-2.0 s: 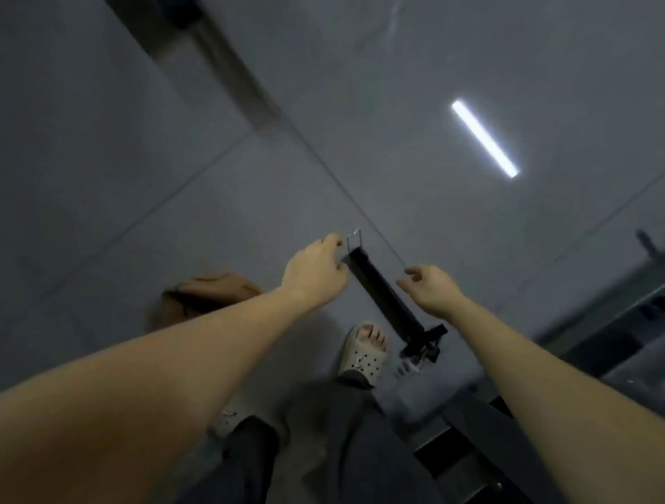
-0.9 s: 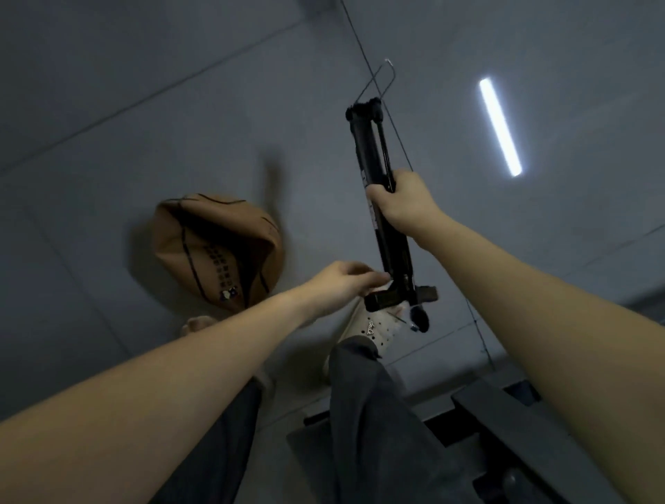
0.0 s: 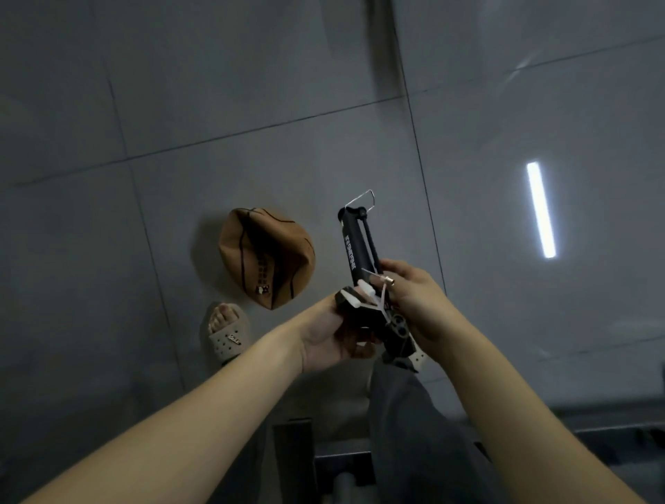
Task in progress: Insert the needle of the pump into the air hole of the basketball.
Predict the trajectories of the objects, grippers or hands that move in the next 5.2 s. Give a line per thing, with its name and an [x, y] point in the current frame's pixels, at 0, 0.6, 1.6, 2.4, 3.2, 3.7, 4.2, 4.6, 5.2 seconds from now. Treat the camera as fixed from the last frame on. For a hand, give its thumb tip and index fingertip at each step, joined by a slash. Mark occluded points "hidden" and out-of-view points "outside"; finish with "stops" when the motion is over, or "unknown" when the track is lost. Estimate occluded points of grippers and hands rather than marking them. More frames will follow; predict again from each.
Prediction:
black hand pump with hose: [367, 279] [344, 299] [335, 280] [339, 300] [334, 316] [332, 265] [364, 284] [350, 301] [331, 356]
deflated brown basketball: [267, 257] [267, 257] [267, 257] [267, 257] [267, 257] [267, 257] [265, 252] [253, 260] [232, 295]
metal inflation needle: [381, 279] [341, 262] [319, 245] hidden [325, 277] [353, 209] [395, 217] [366, 234] [250, 262]
left hand: [381, 302]/[387, 306] [346, 290]/[344, 309] [319, 250]/[312, 270] [320, 262]/[324, 269] [302, 288]/[300, 297] [310, 221]/[313, 226] [311, 259]/[294, 262] [262, 252]/[258, 266] [213, 278]/[208, 298]
right hand: [370, 279]/[368, 268] [336, 331]/[342, 293] [333, 259]/[330, 255] [332, 258]/[334, 267] [333, 276]/[340, 286] [360, 214]/[367, 216] [395, 221]/[399, 230] [370, 237]/[375, 243] [261, 264]/[265, 270]

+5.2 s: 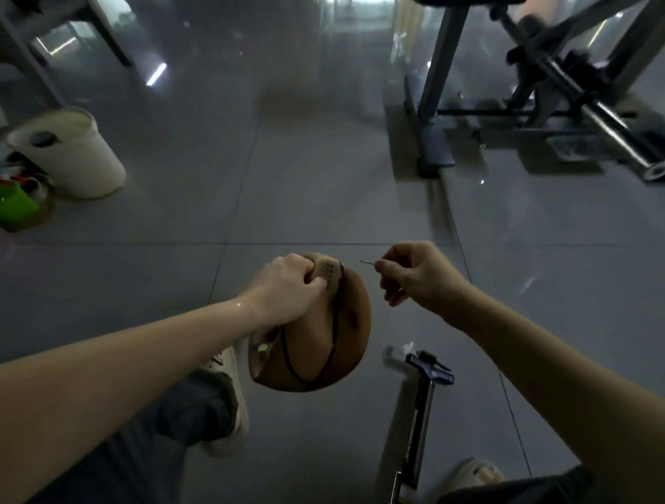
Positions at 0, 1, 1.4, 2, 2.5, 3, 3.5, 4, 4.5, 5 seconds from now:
deflated brown basketball: [312, 325] [328, 330] [323, 325] [304, 326] [327, 331] [320, 337] [326, 335] [343, 334] [325, 339] [337, 351]
metal inflation needle: [368, 262] [371, 289] hidden hidden hidden hidden hidden hidden [366, 283] hidden
left hand: [325, 275]/[312, 294] [343, 278]/[318, 298] [354, 282]/[334, 298] [363, 299]/[345, 316] [349, 284]/[331, 299] [356, 293]/[342, 314] [347, 288]/[334, 312] [340, 284]/[329, 302] [334, 256]/[326, 288] [335, 287]/[337, 300]
right hand: [378, 264]/[377, 274] [381, 288]/[376, 288] [372, 288]/[382, 296] [369, 296]/[368, 306] [368, 294]/[371, 302] [363, 282]/[367, 309] [354, 270]/[367, 303] [371, 293]/[370, 286] [354, 290]/[354, 285] [360, 282]/[361, 292]

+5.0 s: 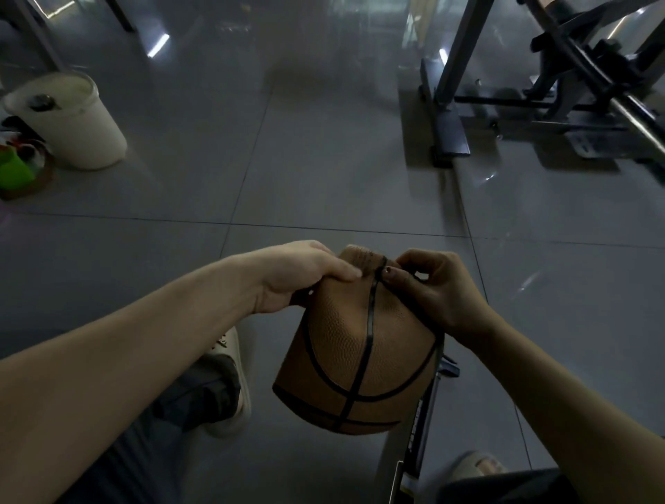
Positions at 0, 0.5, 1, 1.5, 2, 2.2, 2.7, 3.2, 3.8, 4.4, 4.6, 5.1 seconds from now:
deflated brown basketball: [359, 341] [348, 313] [369, 315] [369, 314] [386, 260] [367, 285] [357, 304] [347, 301] [345, 298] [344, 298] [336, 294] [359, 281]
left hand: [359, 273]/[359, 287] [370, 248]/[350, 278] [379, 273]/[387, 275] [376, 270]/[388, 280] [366, 231]/[373, 235] [379, 225]/[363, 243] [376, 223]/[355, 252] [364, 224]/[347, 252] [357, 228]/[341, 254] [353, 221]/[345, 251] [348, 222]/[340, 250] [348, 211]/[337, 237]
right hand: [385, 269]/[385, 279] [393, 260]/[392, 253] [409, 242]/[404, 244] [409, 238]/[407, 244] [377, 256]/[381, 259] [369, 260]/[366, 258] [361, 275]/[348, 274] [372, 276]/[368, 282] [352, 282]/[346, 273] [347, 263]/[363, 294] [347, 277]/[354, 289] [380, 260]/[401, 270]

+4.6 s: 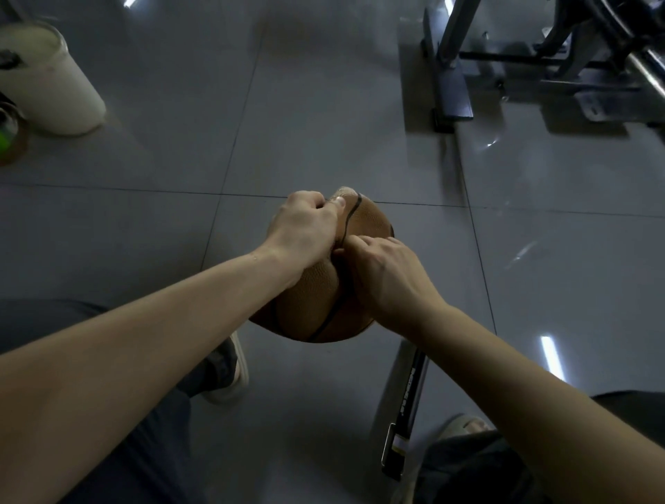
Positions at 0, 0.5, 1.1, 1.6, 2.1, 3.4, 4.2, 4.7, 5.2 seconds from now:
deflated brown basketball: [327, 270] [351, 255] [367, 242] [363, 237] [360, 256] [370, 239] [363, 247] [356, 238] [357, 226]
metal inflation needle: hidden [359, 228] [419, 214] [420, 207] [414, 222] [397, 197] hidden hidden hidden
left hand: [340, 193]/[331, 224] [339, 181]/[329, 210] [373, 227]/[382, 244] [357, 182]/[332, 190] [370, 201]/[350, 206] [361, 216]/[348, 217] [368, 217]/[347, 234] [365, 212]/[338, 225] [375, 220]/[347, 235]
right hand: [339, 252]/[346, 264] [374, 235]/[396, 244] [407, 222]/[397, 251] [404, 215]/[396, 243] [392, 237]/[387, 253] [415, 193]/[410, 213] [400, 205]/[416, 226] [401, 228]/[409, 234] [383, 238]/[390, 241]

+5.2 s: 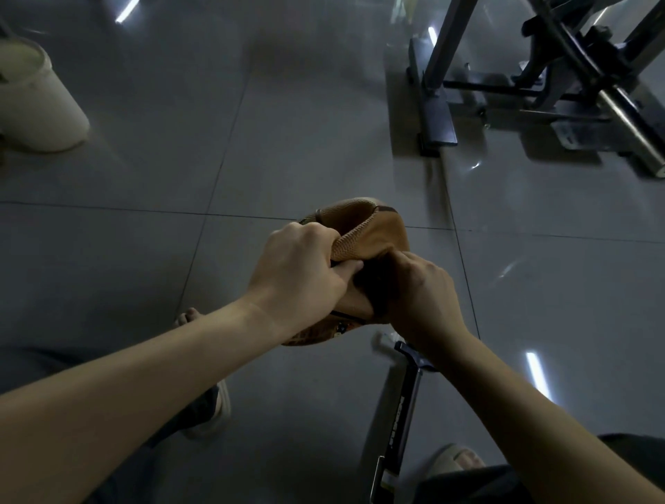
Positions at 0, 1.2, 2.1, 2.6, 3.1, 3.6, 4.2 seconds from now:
black hand pump with hose: [401, 418] [401, 418] [401, 418] [401, 418] [403, 406] [397, 366] [433, 364]
deflated brown basketball: [345, 270] [340, 298] [312, 305] [286, 348] [311, 315] [300, 312] [300, 312]
metal inflation needle: hidden hidden hidden [320, 350] [325, 324] [327, 319] hidden
left hand: [363, 257]/[334, 274] [353, 252]/[360, 199] [348, 256]/[375, 220] [331, 306]/[358, 310] [342, 300]/[360, 302] [389, 296]/[381, 303] [362, 294]/[354, 302]
right hand: [371, 272]/[378, 273] [379, 269]/[379, 274] [349, 282]/[356, 294] [422, 386]/[429, 393] [396, 386]/[403, 386] [378, 351]/[382, 342] [422, 341]/[431, 337]

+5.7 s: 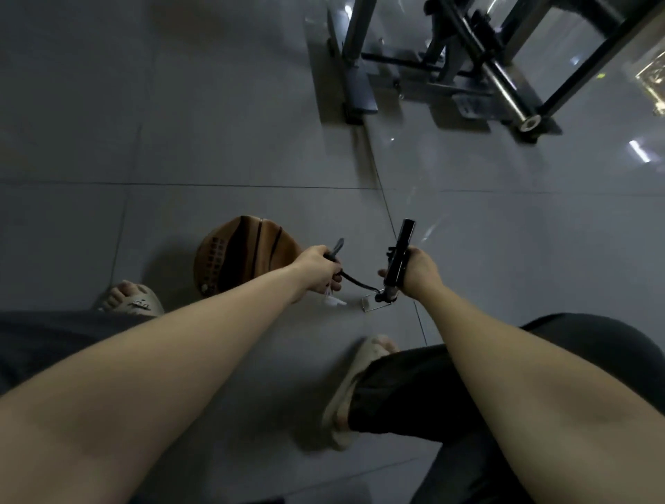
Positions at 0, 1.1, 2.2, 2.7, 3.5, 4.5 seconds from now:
black hand pump with hose: [395, 272] [367, 278] [371, 283] [369, 271] [369, 283] [366, 280]
left hand: [337, 266]/[337, 265] [306, 236]/[307, 238] [299, 264]/[309, 269] [290, 260]/[298, 254] [263, 256]/[254, 260] [259, 251]/[256, 258]
right hand: [386, 274]/[388, 259] [353, 269]/[363, 264] [425, 266]/[426, 273] [301, 238]/[292, 258] [290, 273]/[277, 283] [291, 254]/[270, 279]

